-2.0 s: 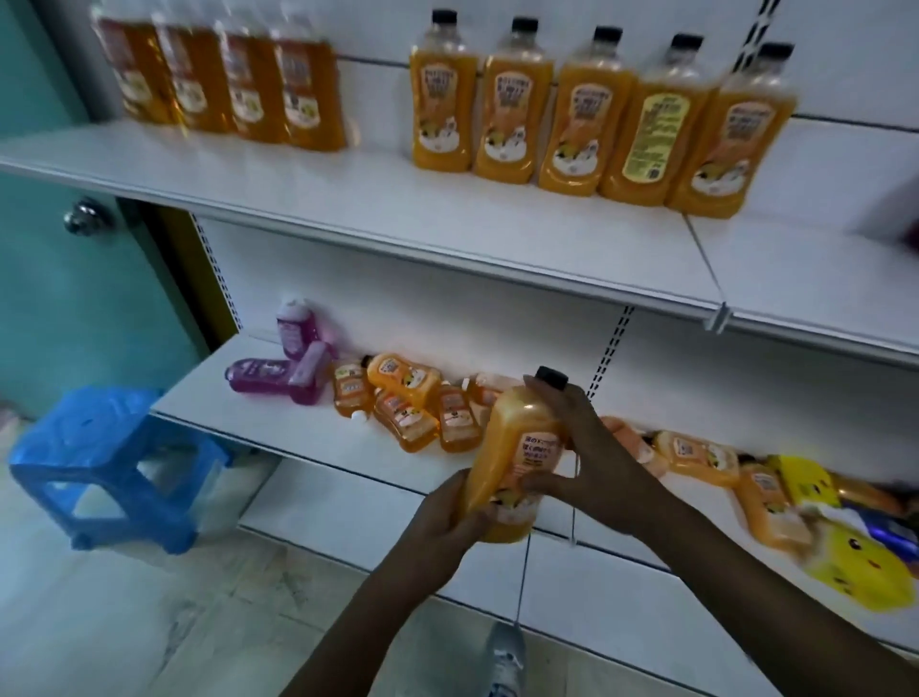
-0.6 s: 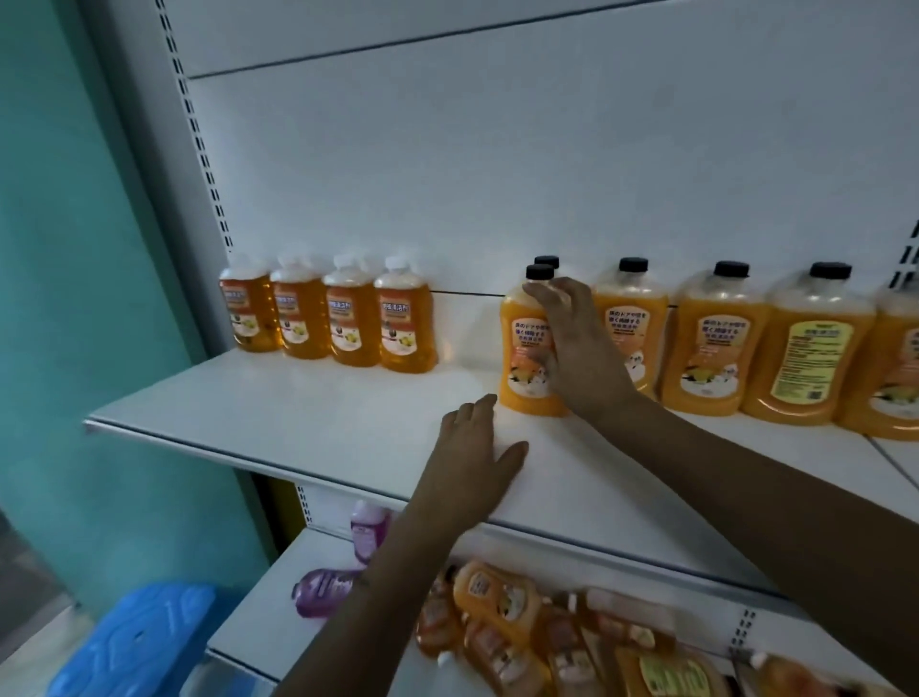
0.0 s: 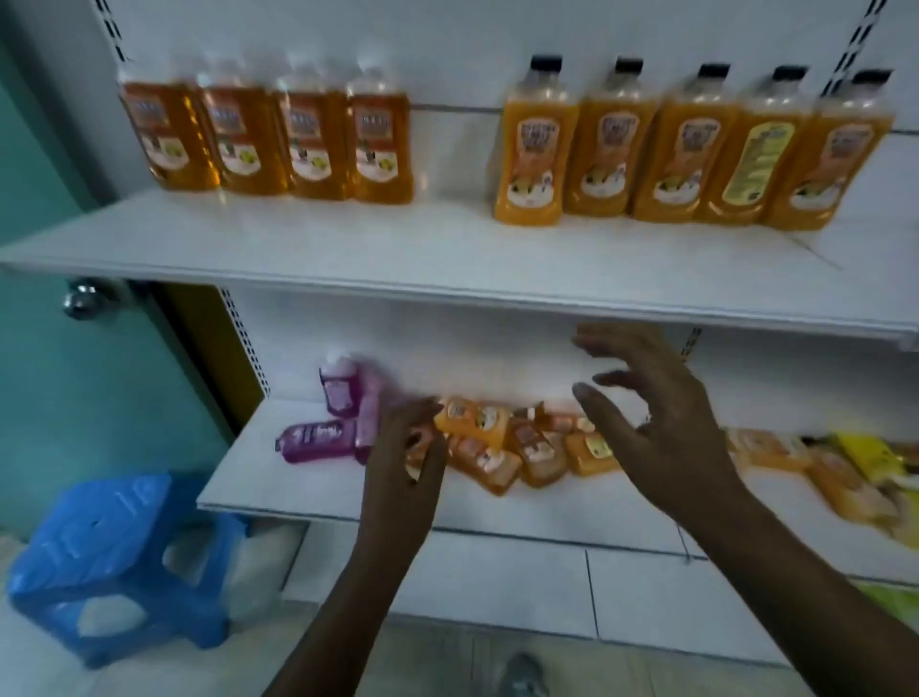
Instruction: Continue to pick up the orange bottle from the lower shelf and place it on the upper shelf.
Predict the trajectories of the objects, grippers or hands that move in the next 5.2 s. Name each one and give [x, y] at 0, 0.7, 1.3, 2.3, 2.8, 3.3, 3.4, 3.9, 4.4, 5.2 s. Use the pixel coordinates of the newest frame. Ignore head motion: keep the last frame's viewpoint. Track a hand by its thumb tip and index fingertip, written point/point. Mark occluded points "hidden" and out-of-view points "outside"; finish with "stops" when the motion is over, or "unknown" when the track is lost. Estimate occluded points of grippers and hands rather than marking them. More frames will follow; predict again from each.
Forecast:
orange bottle with black cap: [474, 420] [463, 416] [484, 422] [645, 223] [632, 194] [620, 164] stops
orange bottle with white cap: [484, 463] [484, 463] [484, 463] [484, 463] [484, 463] [484, 463] [484, 463] [475, 461] [481, 463] [392, 454]
left hand: [441, 437]/[444, 408] [469, 426]/[448, 416] [470, 408]/[449, 397] [647, 277]/[622, 173] [603, 250]/[609, 219] [394, 482]/[407, 461] [399, 519]/[407, 495] [479, 490]/[454, 486] [507, 473]/[495, 466] [433, 548]/[305, 453]
right hand: [576, 387]/[569, 343] [476, 426]/[474, 400] [494, 437]/[496, 394] [656, 216]/[713, 103] unknown

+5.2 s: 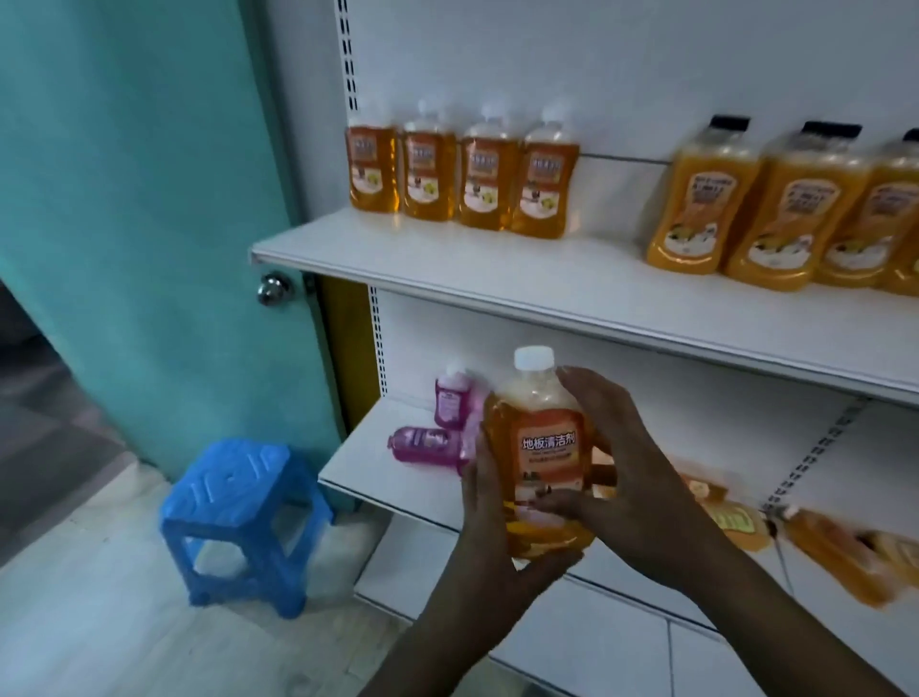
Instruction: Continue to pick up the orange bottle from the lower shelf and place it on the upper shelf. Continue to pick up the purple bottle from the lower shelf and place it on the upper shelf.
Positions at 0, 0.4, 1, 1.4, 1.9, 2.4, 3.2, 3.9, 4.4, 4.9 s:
orange bottle with white cap: [538, 457] [606, 256] [603, 192] stops
purple bottle with white cap: [470, 438] [470, 438] [470, 438] [470, 438] [470, 438] [470, 438] [467, 419] [509, 431] outside hidden
left hand: [584, 548]/[492, 434] [616, 348]/[550, 206] [549, 256]/[547, 215] [552, 240]/[559, 220] [415, 340]/[422, 309] [347, 479]/[347, 451] [464, 430]/[460, 413] [489, 489]/[492, 383] outside unknown
right hand: [532, 498]/[561, 376] [582, 300]/[645, 163] [594, 210]/[626, 135] [594, 195]/[630, 127] [450, 335]/[453, 301] [423, 485]/[423, 462] [468, 410]/[474, 388] [501, 414]/[562, 331] outside unknown

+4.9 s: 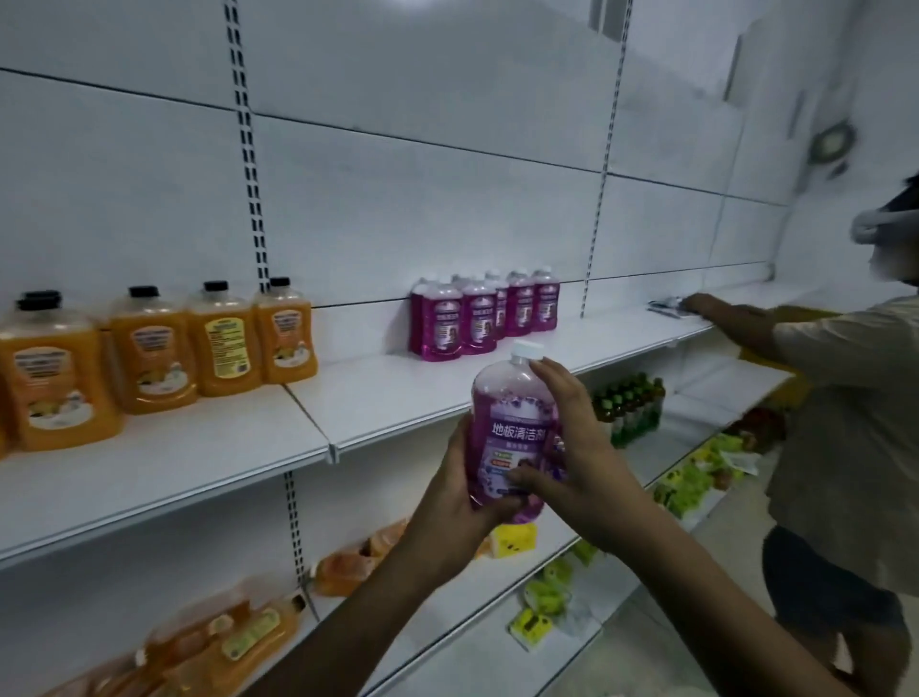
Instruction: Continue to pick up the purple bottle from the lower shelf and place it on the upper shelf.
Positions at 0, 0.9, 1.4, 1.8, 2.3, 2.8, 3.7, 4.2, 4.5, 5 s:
purple bottle with white cap: [513, 435] [534, 325] [512, 310] hidden hidden hidden hidden hidden [513, 308] [513, 308]
purple bottle with white cap: outside outside outside outside outside outside outside outside [31, 584] [431, 408]
left hand: [536, 494]/[489, 408] [541, 358]/[516, 332] [529, 364]/[514, 345] [437, 469]/[423, 451] outside outside outside outside outside [455, 472]/[402, 376]
right hand: [509, 467]/[532, 361] [542, 335]/[543, 290] [518, 321]/[520, 277] [497, 372]/[481, 358] outside outside outside outside outside [422, 429]/[449, 328]

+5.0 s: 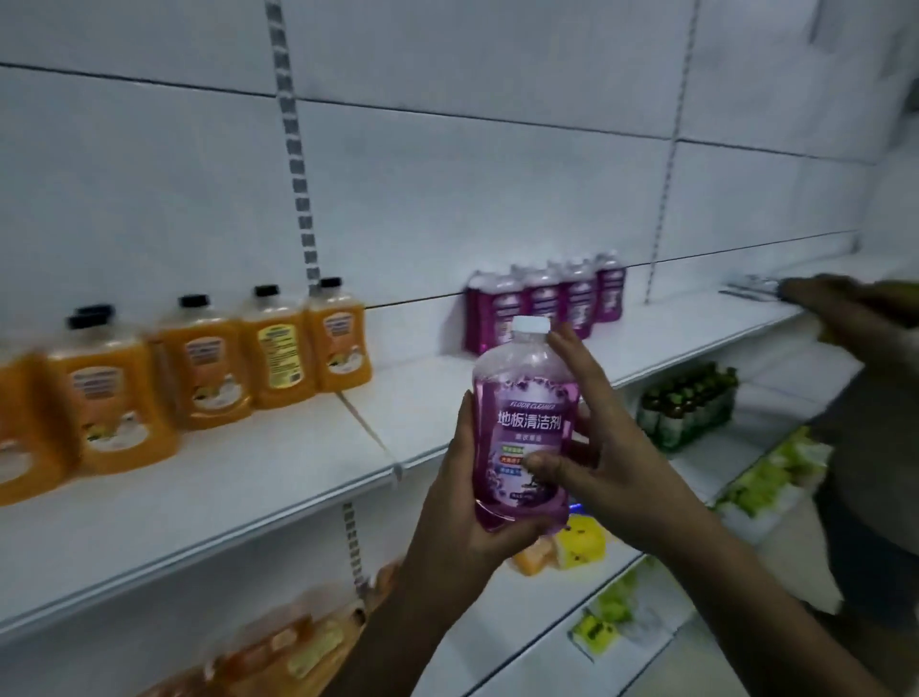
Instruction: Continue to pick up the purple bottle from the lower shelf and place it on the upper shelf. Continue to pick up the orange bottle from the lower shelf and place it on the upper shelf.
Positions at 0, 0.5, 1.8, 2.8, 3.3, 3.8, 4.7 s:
purple bottle with white cap: [524, 428] [602, 327] [635, 287] hidden hidden hidden [224, 422]
left hand: [559, 509]/[487, 391] [637, 380]/[577, 319] [637, 339]/[637, 326] outside outside outside outside
right hand: [521, 459]/[549, 332] [606, 359]/[620, 284] [632, 286]/[632, 249] outside outside outside outside

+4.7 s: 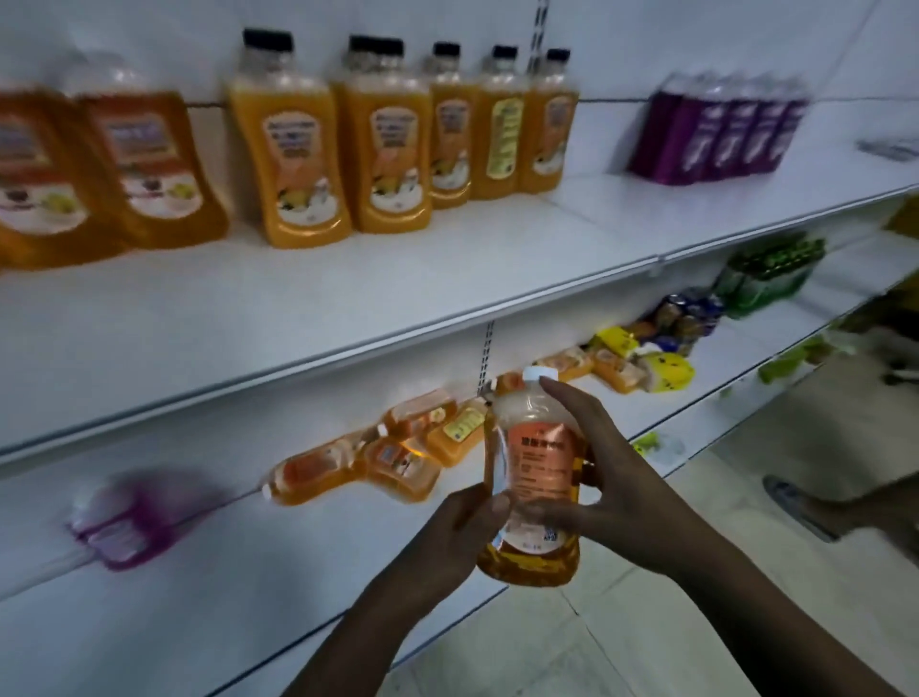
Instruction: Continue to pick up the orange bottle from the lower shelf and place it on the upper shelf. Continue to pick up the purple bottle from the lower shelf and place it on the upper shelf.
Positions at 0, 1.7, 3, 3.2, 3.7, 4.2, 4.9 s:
orange bottle with white cap: [533, 481] hidden outside stops
purple bottle with white cap: [122, 526] [122, 526] [122, 526] [122, 526] [119, 523] [143, 529] [195, 625]

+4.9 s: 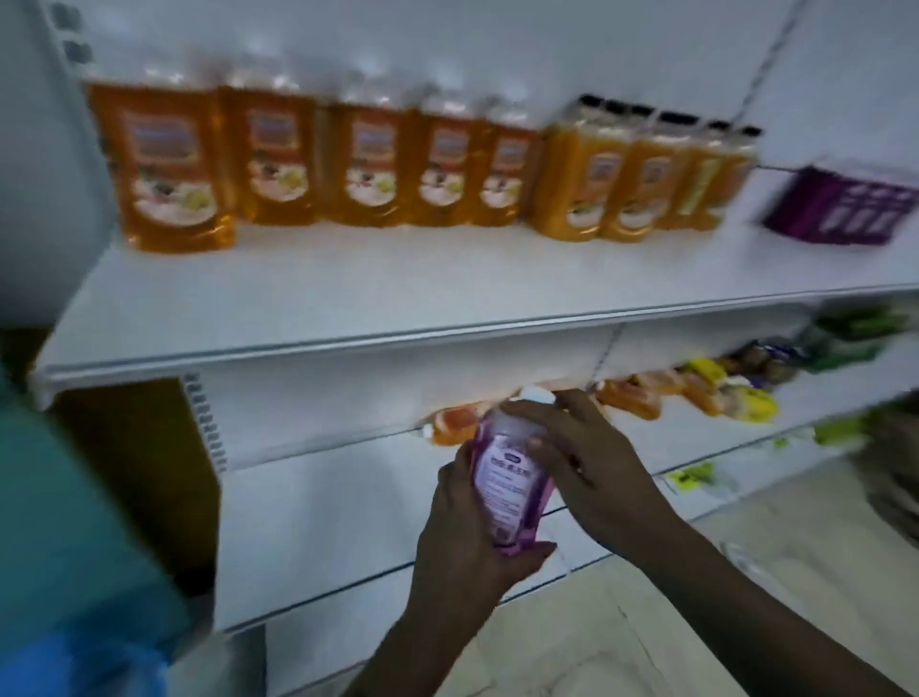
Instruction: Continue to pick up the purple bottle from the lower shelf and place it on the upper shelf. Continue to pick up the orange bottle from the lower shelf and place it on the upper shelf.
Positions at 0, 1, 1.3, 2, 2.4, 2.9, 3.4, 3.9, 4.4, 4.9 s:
purple bottle with white cap: [510, 471] outside outside outside [908, 213] hidden hidden hidden hidden hidden
orange bottle with white cap: [534, 431] [534, 431] [534, 431] [534, 431] [534, 431] [534, 431] [534, 431] [532, 431] [514, 427] [709, 425]
left hand: [564, 544]/[492, 456] outside outside outside outside outside [869, 390]/[859, 371] [589, 438]/[554, 441] [561, 433]/[536, 432] [790, 441]/[760, 407]
right hand: [534, 430]/[505, 403] outside outside outside outside outside [874, 368]/[867, 346] [574, 423]/[556, 408] [557, 429]/[536, 406] [857, 402]/[790, 352]

